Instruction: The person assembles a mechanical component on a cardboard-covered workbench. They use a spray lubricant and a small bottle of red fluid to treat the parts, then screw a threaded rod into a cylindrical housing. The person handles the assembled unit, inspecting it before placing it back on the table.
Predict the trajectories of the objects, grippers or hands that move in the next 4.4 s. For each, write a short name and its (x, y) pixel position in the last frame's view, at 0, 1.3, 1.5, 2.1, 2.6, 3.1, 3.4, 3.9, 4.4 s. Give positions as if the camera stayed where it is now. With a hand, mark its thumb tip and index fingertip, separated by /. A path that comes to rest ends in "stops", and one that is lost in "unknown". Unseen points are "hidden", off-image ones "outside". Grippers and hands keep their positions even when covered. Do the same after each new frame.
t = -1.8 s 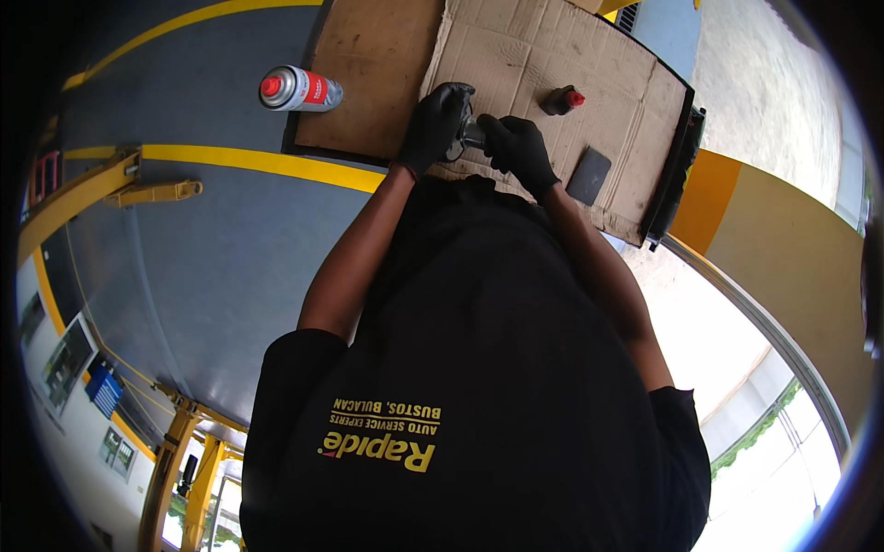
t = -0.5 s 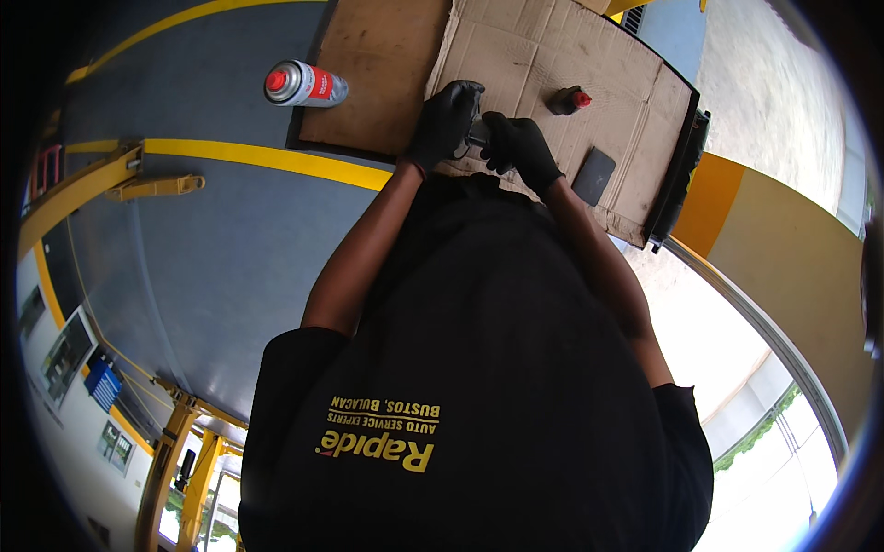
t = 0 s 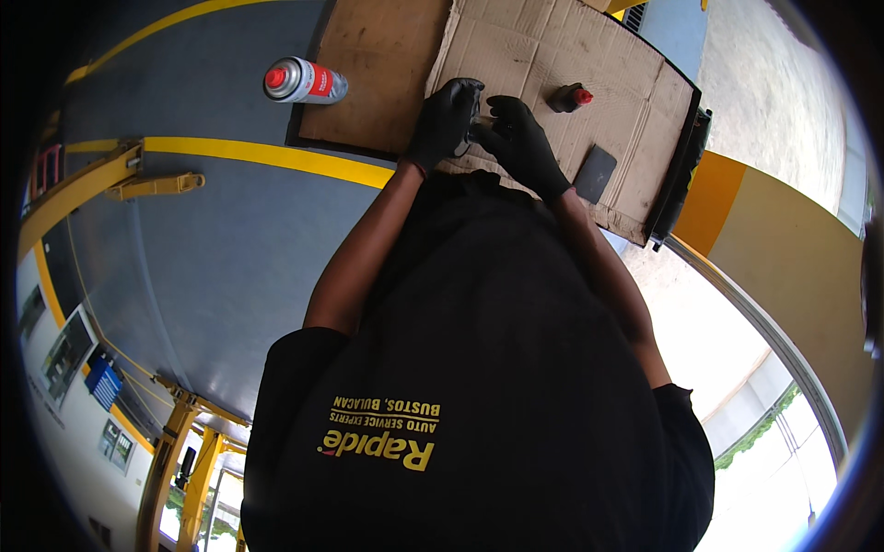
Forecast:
round lift pad with threaded rod and metal sleeve: (468, 128) (473, 126) (480, 126) (485, 126) (488, 125) (480, 127) stops
small dark oil bottle with red nozzle: (569, 98) (569, 98) (569, 98) (551, 84) (555, 84) (538, 81) stops
right hand: (482, 125)/(492, 108) (504, 118)/(512, 110) (574, 121)/(543, 123) (567, 91)/(546, 97) (563, 95)/(553, 90) (529, 95)/(537, 73) (521, 99)/(534, 76) (515, 103)/(531, 76) (522, 101)/(536, 77)

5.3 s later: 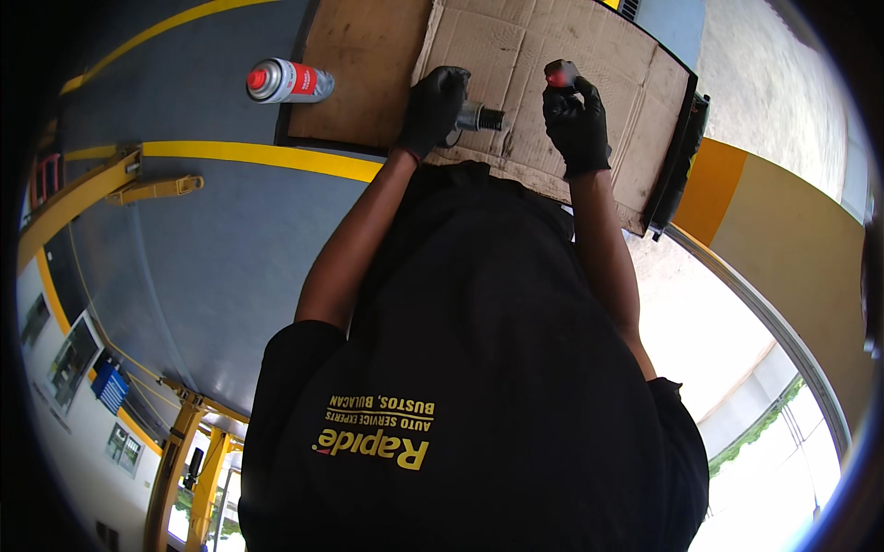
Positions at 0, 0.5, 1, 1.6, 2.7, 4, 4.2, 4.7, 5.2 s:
small dark oil bottle with red nozzle: (561, 76) (576, 88) stops
right hand: (559, 89)/(554, 81) (583, 101)/(562, 94) (593, 97)/(564, 89) (464, 123)/(479, 108) (458, 131)/(476, 103) (467, 124)/(474, 117) (455, 140)/(465, 114) (475, 121)/(493, 110) (464, 129)/(482, 108)

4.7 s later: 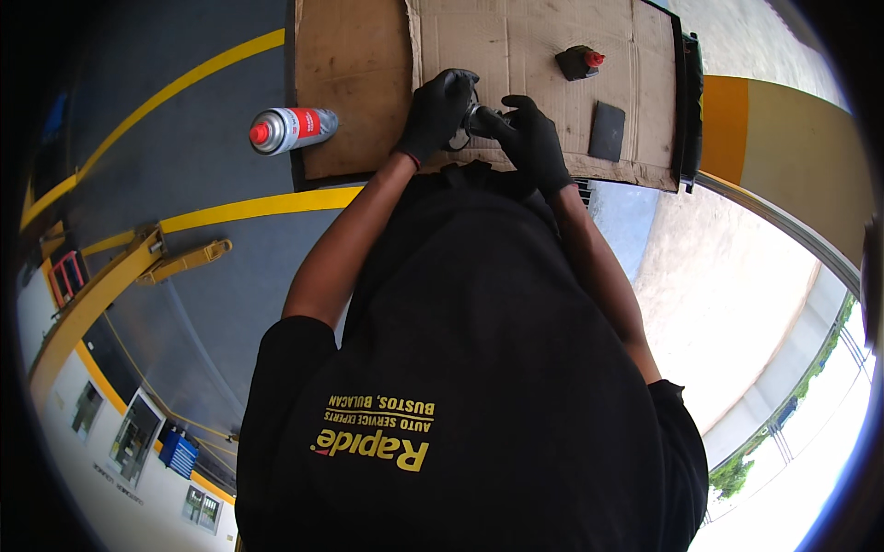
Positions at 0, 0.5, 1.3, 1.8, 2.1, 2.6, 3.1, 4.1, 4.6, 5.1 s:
right hand: (488, 119)/(502, 104) (480, 130)/(490, 105) (490, 134)/(492, 100) (476, 137)/(489, 106) (478, 140)/(492, 110) (489, 132)/(494, 111) (487, 133)/(493, 130) (491, 135)/(500, 104) stops

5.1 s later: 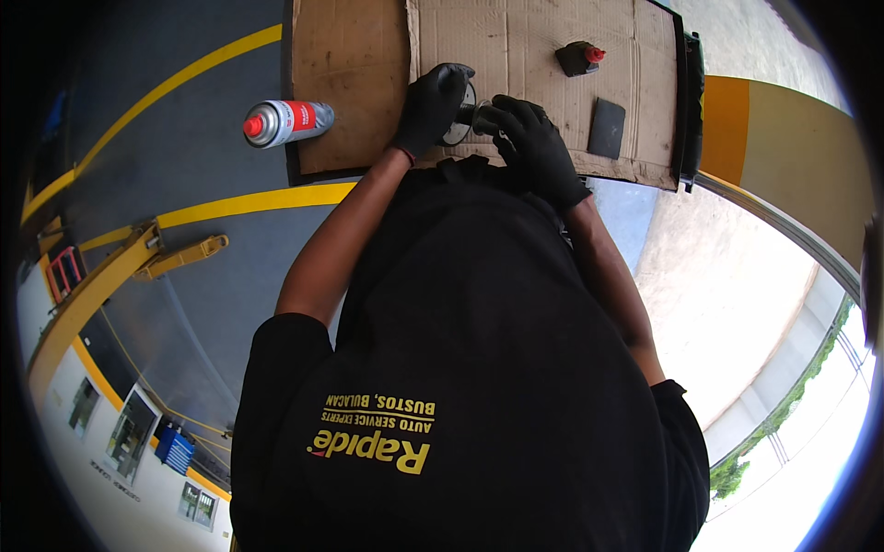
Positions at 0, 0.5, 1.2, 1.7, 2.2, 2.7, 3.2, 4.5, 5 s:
round lift pad with threaded rod and metal sleeve: (467, 115) (471, 119) (472, 138) (412, 248) (318, 370) (270, 387) (204, 367) (140, 357) (130, 384)
left hand: (463, 74)/(469, 72) (466, 80)/(464, 74) (481, 126)/(444, 100) (400, 250)/(362, 236) (318, 373)/(287, 377) (260, 394)/(248, 382) (209, 367)/(199, 370) (141, 354)/(144, 356) (129, 386)/(134, 383)
right hand: (488, 131)/(493, 102) (485, 131)/(499, 106) (504, 131)/(486, 134) (460, 250)/(438, 213) (327, 358)/(332, 341) (257, 370)/(258, 361) (198, 347)/(184, 361) (134, 357)/(136, 351) (125, 382)/(126, 376)

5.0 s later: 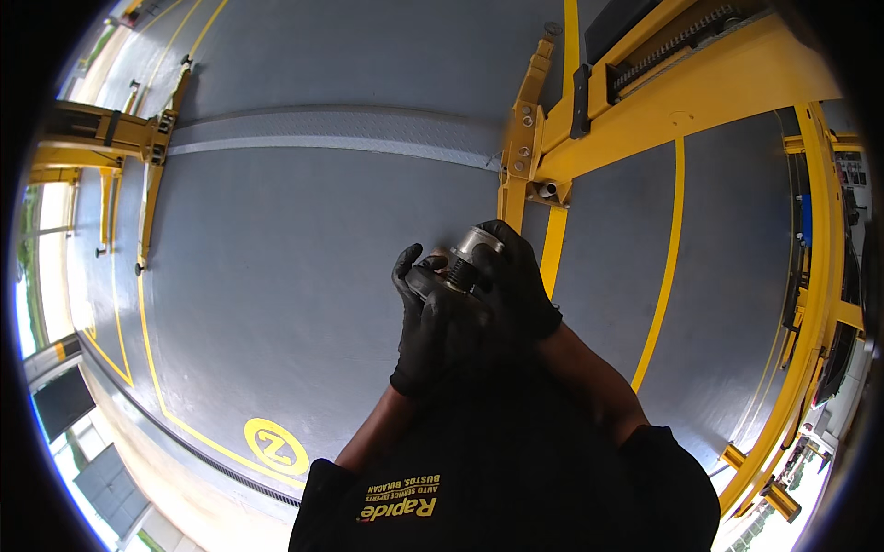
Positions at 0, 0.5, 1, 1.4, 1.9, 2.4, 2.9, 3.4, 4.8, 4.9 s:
round lift pad with threaded rod and metal sleeve: (456, 276) (441, 85) outside outside outside outside outside outside (544, 36) (545, 36)
worn round lift pad with threaded rod and metal sleeve: (551, 29) (551, 29) (551, 29) (551, 29) (551, 29) (551, 29) (543, 45) (545, 22) (539, 30) (539, 31)
left hand: (463, 302)/(443, 273) (432, 60)/(428, 62) outside outside outside outside outside outside (537, 37)/(553, 36) (538, 37)/(553, 36)
right hand: (471, 255)/(473, 244) (461, 87)/(469, 71) outside outside outside (562, 8)/(575, 17) (536, 36)/(552, 52) (541, 15)/(549, 31) (548, 22)/(534, 38) (549, 22)/(534, 38)

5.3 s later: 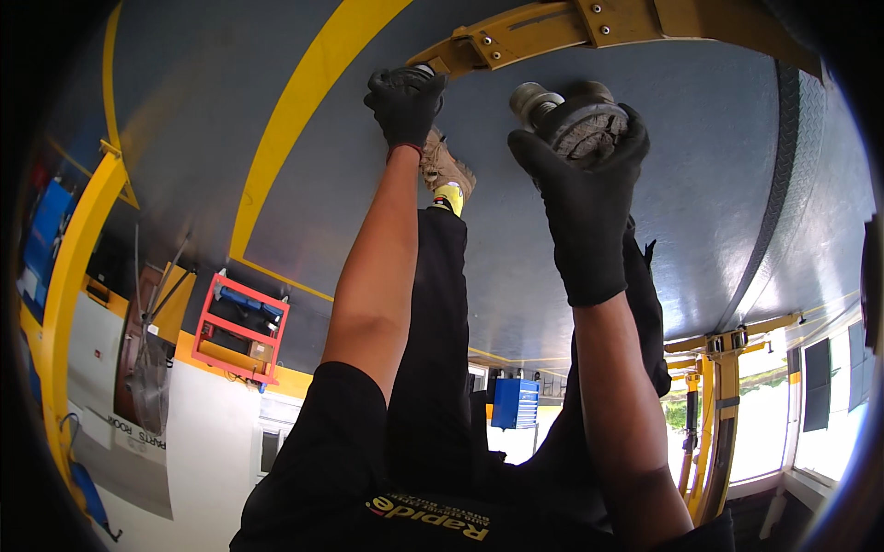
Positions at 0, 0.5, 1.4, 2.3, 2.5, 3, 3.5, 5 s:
worn round lift pad with threaded rod and metal sleeve: (575, 127) (568, 119) (582, 136) (557, 167) (557, 253) outside outside hidden
left hand: (445, 79)/(382, 69) (446, 70)/(385, 71) (440, 101)/(424, 54) (381, 87)/(421, 89) (361, 203)/(442, 168) outside unknown
right hand: (523, 142)/(611, 108) (511, 139)/(603, 105) (527, 151)/(617, 116) (523, 208)/(576, 137) (515, 308)/(587, 199) outside outside unknown

